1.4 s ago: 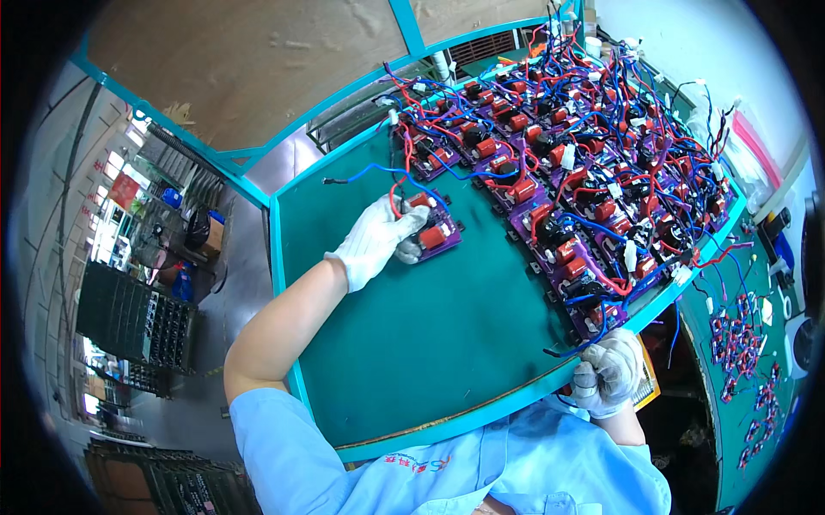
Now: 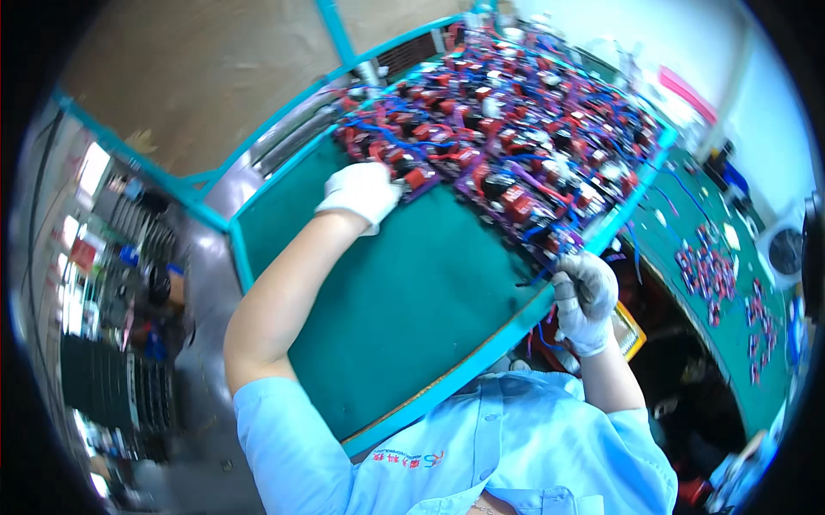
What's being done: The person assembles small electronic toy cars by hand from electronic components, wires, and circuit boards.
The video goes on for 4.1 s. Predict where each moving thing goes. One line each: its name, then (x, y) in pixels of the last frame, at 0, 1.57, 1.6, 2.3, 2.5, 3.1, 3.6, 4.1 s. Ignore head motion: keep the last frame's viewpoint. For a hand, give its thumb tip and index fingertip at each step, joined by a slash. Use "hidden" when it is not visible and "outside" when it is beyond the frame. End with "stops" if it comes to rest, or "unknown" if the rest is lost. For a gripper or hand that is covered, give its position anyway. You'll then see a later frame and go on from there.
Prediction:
left hand: (406, 187)/(380, 188) (670, 384)/(666, 369) (669, 377)/(665, 364) (693, 341)/(687, 339) (713, 350)/(707, 347) (743, 333)/(745, 304) (747, 323)/(757, 302) (750, 323)/(758, 306)
right hand: (554, 281)/(562, 269) (649, 447)/(649, 447) (651, 445)/(651, 445) (700, 393)/(701, 400) (720, 389)/(719, 402) (748, 364)/(758, 371) (760, 342)/(775, 344) (757, 332)/(766, 326)

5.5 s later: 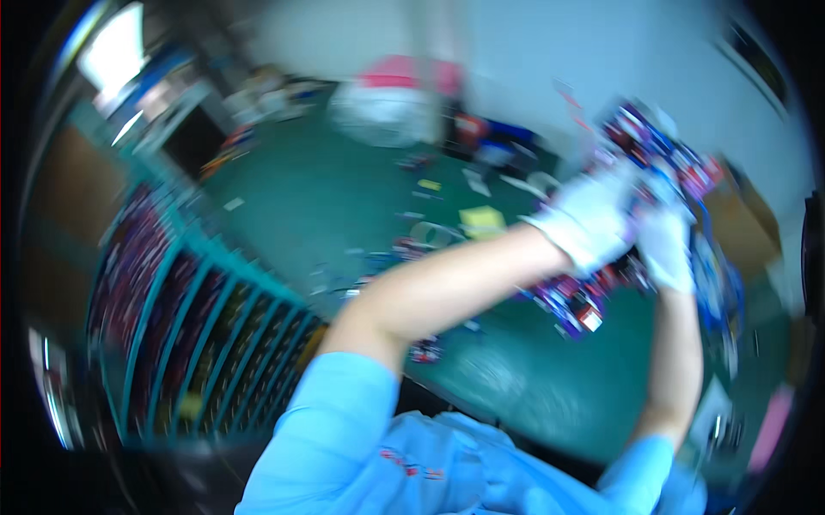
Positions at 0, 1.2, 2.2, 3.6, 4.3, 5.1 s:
bunch of wired purple circuit boards: (625, 212) (99, 439) (119, 362) (112, 370) stops

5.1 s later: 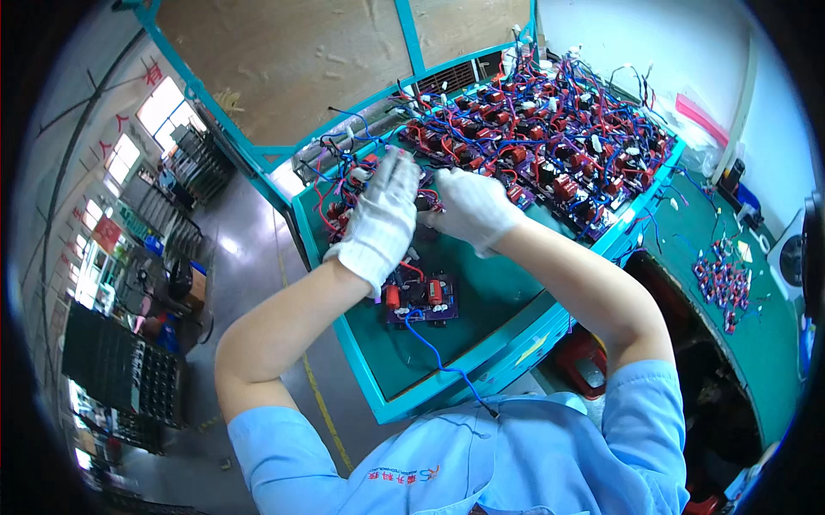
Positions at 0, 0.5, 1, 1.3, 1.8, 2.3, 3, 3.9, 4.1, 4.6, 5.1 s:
purple circuit board with wires: (432, 202) (503, 233) (529, 243) (542, 235) (552, 225) (547, 235) hidden hidden hidden hidden hidden
purple circuit board with wires: hidden hidden hidden hidden hidden hidden hidden (363, 169) (363, 177) (340, 176) (375, 174)
left hand: (396, 202)/(400, 172) (375, 219)/(365, 212) (420, 187)/(425, 176) (415, 178)/(422, 164) (442, 183)/(441, 173) (288, 215)/(293, 212) (345, 228)/(361, 223) (378, 184)/(376, 164) (365, 194)/(372, 176) (349, 181)/(353, 188) (368, 181)/(366, 174)
right hand: (426, 219)/(456, 195) (493, 248)/(520, 235) (527, 261)/(557, 247) (539, 252)/(563, 227) (548, 238)/(575, 229) (514, 308)/(515, 278) (446, 336)/(455, 283) (410, 177)/(409, 158) (392, 147)/(395, 123) (388, 200)/(420, 193) (381, 175)/(410, 185)

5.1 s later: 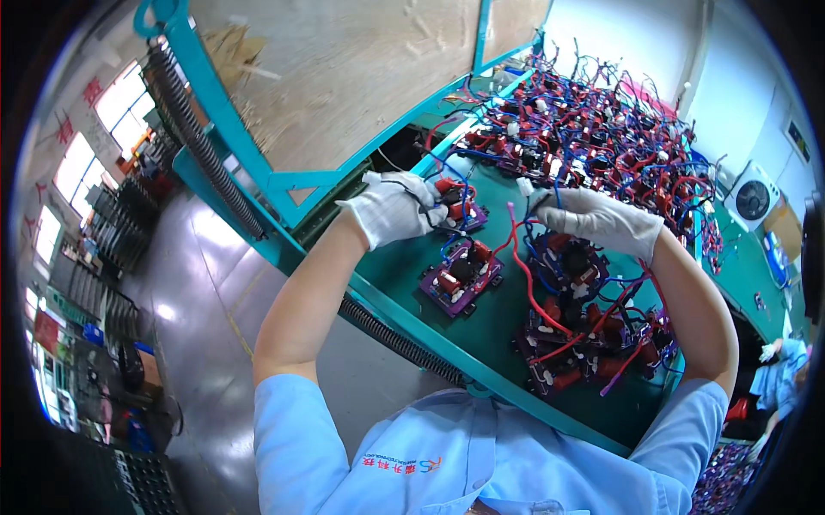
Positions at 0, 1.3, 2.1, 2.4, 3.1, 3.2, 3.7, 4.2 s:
purple circuit board with wires: (458, 207) (474, 175) (470, 171) stops
purple circuit board with wires: (570, 264) (570, 264) (570, 264) (561, 253) (636, 191) (649, 187) (718, 170) (703, 151)
purple circuit board with wires: hidden hidden hidden hidden (561, 259) (561, 259) (569, 253) (535, 250)
left hand: (433, 218)/(418, 208) (476, 187)/(460, 157) (469, 185)/(429, 174) (496, 245)/(529, 222) (550, 233)/(543, 191) (578, 241)/(563, 197) (582, 274)/(574, 226) (550, 258)/(558, 234)
right hand: (542, 216)/(540, 221) (545, 203)/(541, 191) (606, 279)/(626, 254) (576, 277)/(573, 233) (678, 213)/(670, 175) (692, 206)/(685, 167) (742, 205)/(740, 165) (735, 179)/(727, 138)

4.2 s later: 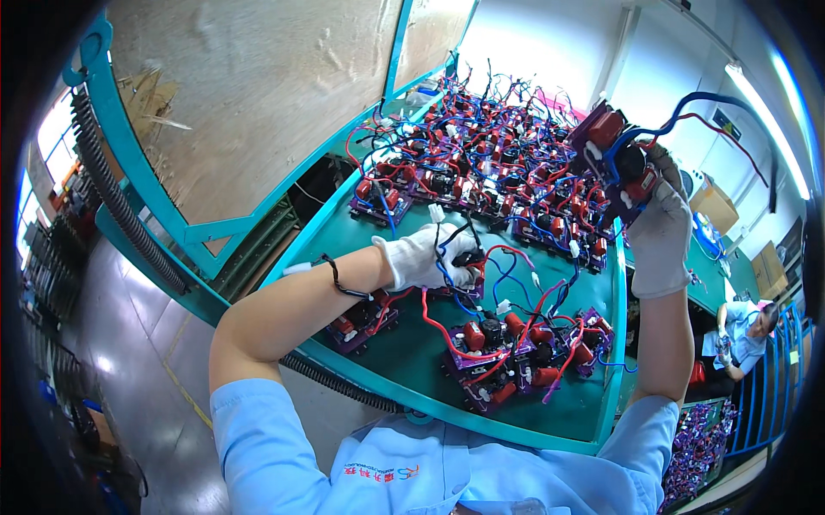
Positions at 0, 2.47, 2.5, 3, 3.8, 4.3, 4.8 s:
purple circuit board with wires: (619, 161) (443, 222) stops
purple circuit board with wires: (456, 272) (405, 238) (414, 230) (505, 231) (491, 244) (489, 247) (495, 243)
left hand: (472, 277)/(478, 253) (408, 241)/(417, 227) (418, 231)/(426, 216) (507, 221)/(518, 218) (497, 238)/(506, 241) (463, 246)/(476, 227) (456, 200)/(471, 180)
right hand: (654, 180)/(645, 143) (517, 228)/(520, 223) (518, 231)/(519, 226) (551, 214)/(551, 226) (568, 228)/(572, 243) (657, 213)/(650, 212) (570, 386)/(577, 337)

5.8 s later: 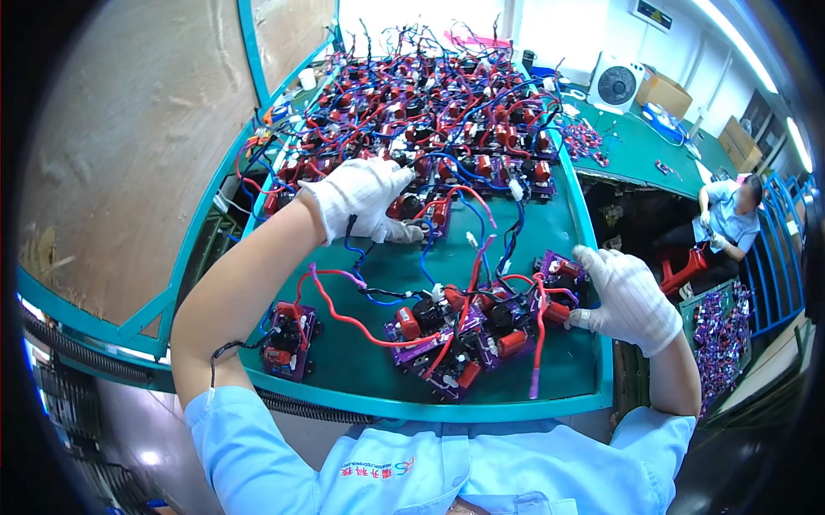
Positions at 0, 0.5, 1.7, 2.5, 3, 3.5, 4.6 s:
purple circuit board with wires: (561, 290) (558, 296) (604, 229) (543, 245) (494, 215) (478, 209) (489, 216)
purple circuit board with wires: (503, 326) (503, 326) (503, 326) (503, 326) (503, 326) (503, 326) (563, 314)
left hand: (409, 233)/(404, 173) (383, 129)/(380, 119) (522, 273)/(518, 262) (450, 228)/(464, 229) (495, 320)/(485, 243) (479, 312)/(468, 294) (457, 310)/(441, 308)
right hand: (570, 318)/(582, 262) (583, 296)/(551, 261) (617, 249)/(604, 217) (566, 238)/(555, 222) (505, 225)/(508, 208) (494, 212)/(507, 206) (584, 292)/(570, 268)

